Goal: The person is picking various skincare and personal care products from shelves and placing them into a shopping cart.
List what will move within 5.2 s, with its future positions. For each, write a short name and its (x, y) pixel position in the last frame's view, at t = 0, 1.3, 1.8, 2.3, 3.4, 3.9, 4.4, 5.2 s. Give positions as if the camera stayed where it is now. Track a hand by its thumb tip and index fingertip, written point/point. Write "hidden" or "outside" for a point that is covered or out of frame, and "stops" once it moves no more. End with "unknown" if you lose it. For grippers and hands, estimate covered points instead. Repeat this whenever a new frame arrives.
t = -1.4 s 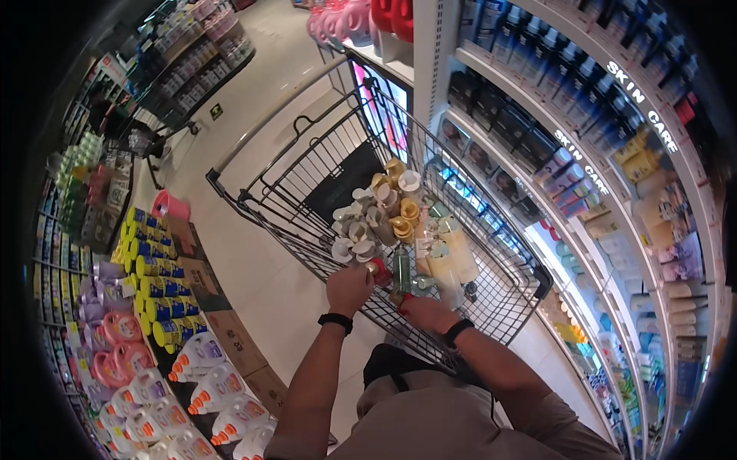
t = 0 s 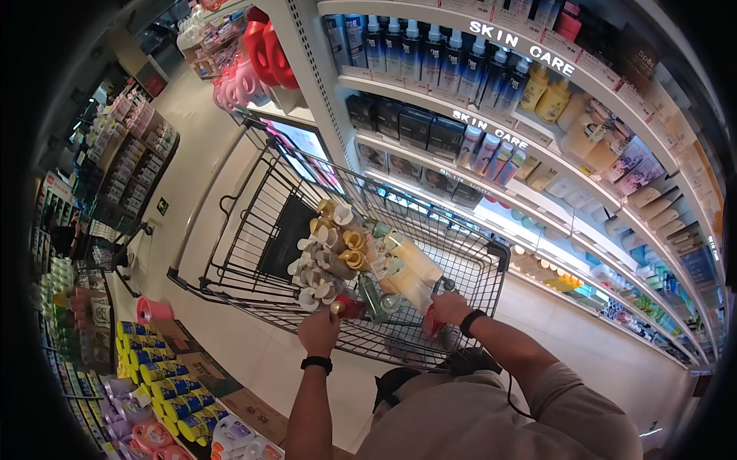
red bottle with gold cap: (433, 319) (442, 285) (440, 283) (437, 282) (531, 241) (507, 217) (504, 219) (496, 213)
left hand: (333, 314)/(329, 318) (332, 316)/(327, 321) (333, 314)/(328, 318) (335, 314)/(330, 319) (340, 306)/(336, 313) (345, 303)/(342, 309) (345, 301)/(343, 308) (343, 309)/(339, 316)
right hand: (435, 310)/(437, 305) (436, 291)/(436, 281) (436, 292)/(437, 275) (433, 284)/(438, 271) (554, 236)/(546, 238) (509, 219)/(513, 217) (518, 209)/(520, 212) (497, 207)/(506, 210)

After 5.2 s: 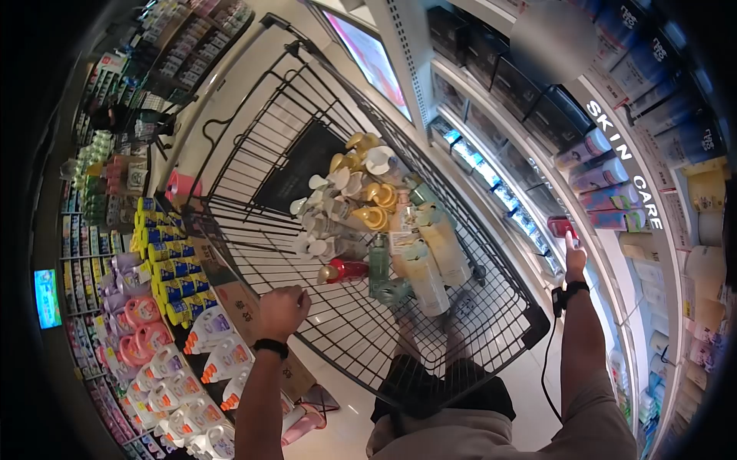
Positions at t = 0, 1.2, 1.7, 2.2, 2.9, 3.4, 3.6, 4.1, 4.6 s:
red bottle with gold cap: (344, 270) (338, 270) (342, 267) (346, 265) (610, 338) (587, 283) (590, 270) (581, 255) (576, 243)
left hand: (305, 294)/(298, 300) (290, 311)/(286, 312) (284, 308)/(280, 303) (291, 296)/(288, 298) (306, 290)/(299, 295) (313, 288)/(307, 293) stops
right hand: (567, 231)/(575, 237) (310, 301)/(303, 286) (310, 296)/(307, 283) (333, 273)/(340, 255) (622, 399)/(618, 385) (604, 305)/(597, 300) (608, 287)/(601, 287) (593, 269)/(591, 273) (594, 248)/(600, 247)

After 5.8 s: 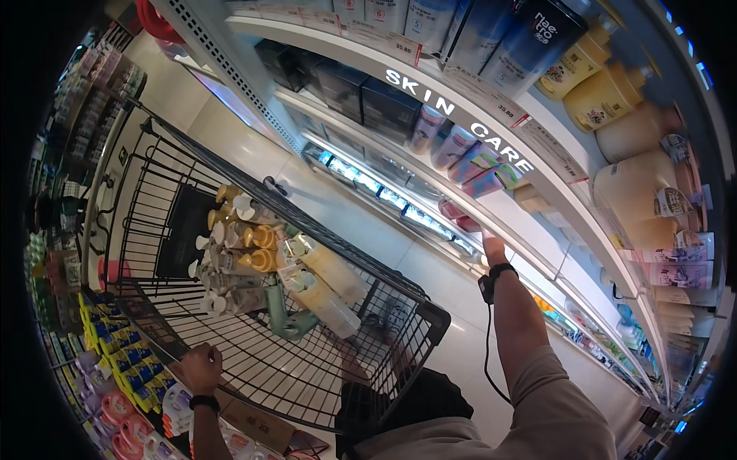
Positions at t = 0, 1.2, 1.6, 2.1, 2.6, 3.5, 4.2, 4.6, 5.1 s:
wire shopping cart: (267, 270) (250, 255) (248, 262) (281, 293) (338, 330) (447, 365) (488, 387) (499, 399) (505, 433)
red bottle with gold cap: (469, 223) (478, 206) stops
green pump bottle: (299, 324) (299, 324) (299, 324) (299, 324) (299, 324) (299, 324) (299, 324) (299, 324) outside
left hand: (214, 349)/(211, 357) (209, 359)/(206, 360) (213, 372)/(210, 373) (259, 414)/(254, 412) outside outside outside outside outside
right hand: (479, 222)/(483, 218) (379, 405)/(404, 380) (390, 408)/(411, 384) (430, 429)/(444, 413) (488, 443)/(497, 431) outside outside outside outside

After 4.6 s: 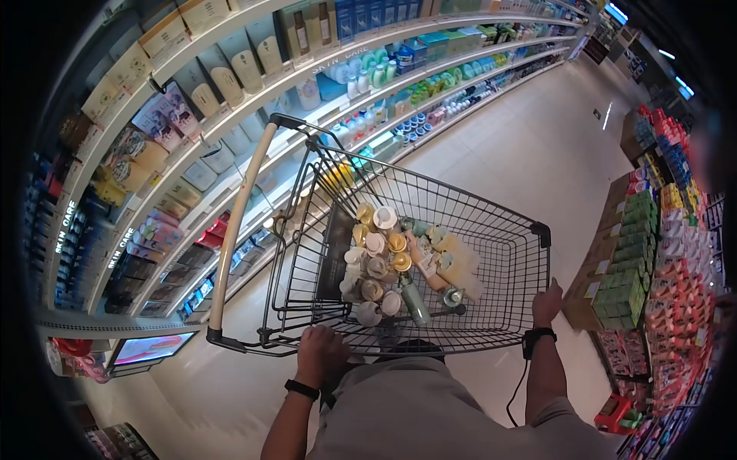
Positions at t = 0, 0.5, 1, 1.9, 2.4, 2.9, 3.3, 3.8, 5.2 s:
wire shopping cart: (391, 259) (421, 260) (431, 257) (434, 248) (434, 248) (434, 248) (434, 248) (434, 248) (423, 225)
green pump bottle: (451, 298) (472, 313) (483, 323) (331, 384) (236, 377) (233, 366) (235, 351) (224, 301) hidden
left hand: (344, 344)/(338, 345) (354, 338)/(346, 337) (358, 340)/(358, 333) (344, 418)/(350, 380) (265, 399)/(244, 382) (225, 393)/(205, 363) (224, 368)/(217, 352) (214, 308)/(213, 294) (228, 206)/(231, 201)
right hand: (544, 293)/(554, 279) (470, 314)/(473, 305) (480, 324)/(486, 314) (308, 406)/(295, 398) (246, 412)/(234, 382) (233, 389)/(232, 359) (252, 359)/(235, 333) (242, 313)/(227, 278) (244, 193)/(244, 192)

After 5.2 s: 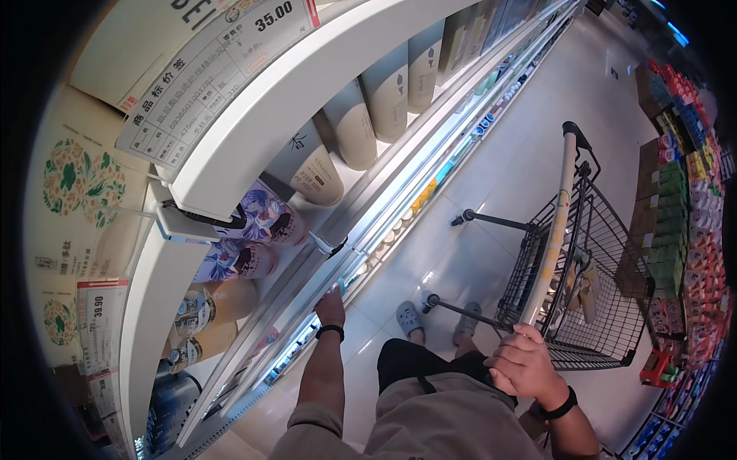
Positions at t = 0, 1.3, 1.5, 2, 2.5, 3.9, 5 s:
green pump bottle: hidden (559, 314) (559, 314) (559, 314) (559, 314) hidden (619, 322)
left hand: (335, 294)/(335, 286) (380, 349)/(384, 345) (388, 359)/(391, 357) (445, 358)/(444, 353) (452, 413)/(448, 406) (475, 408)/(471, 406) (597, 416)/(603, 402)
right hand: (496, 368)/(493, 366) (599, 301)/(598, 296) (604, 306)/(601, 305) (598, 295)/(594, 297) (577, 289)/(576, 294) (573, 279)/(571, 285) (638, 331)/(636, 338)

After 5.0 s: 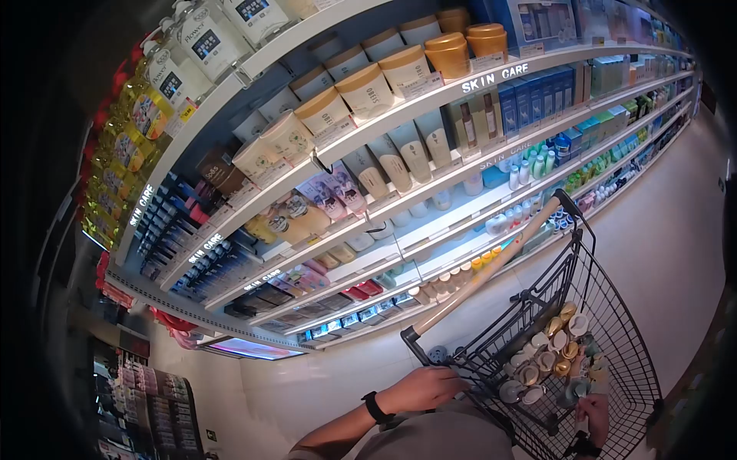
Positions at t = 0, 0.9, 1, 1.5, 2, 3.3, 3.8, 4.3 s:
wire shopping cart: (553, 345) (572, 340) (572, 340) (572, 340) (572, 340) (549, 343) (548, 353) (553, 348)
green pump bottle: (576, 392) (555, 379) (555, 362) (526, 322) (490, 337) (346, 293) (382, 289) (401, 264)
left hand: (455, 390)/(468, 381) (520, 417)/(551, 392) (535, 406)/(557, 362) (506, 342)/(499, 302) (415, 261)/(431, 267) (330, 282)/(332, 293) (373, 285)/(376, 290) (394, 261)/(393, 263)
right hand: (582, 399)/(578, 408) (624, 358)/(602, 376) (633, 330)/(600, 322) (490, 336)/(511, 309) (474, 346)/(466, 311) (401, 298)/(405, 285) (407, 286)/(408, 285) (421, 269)/(422, 269)

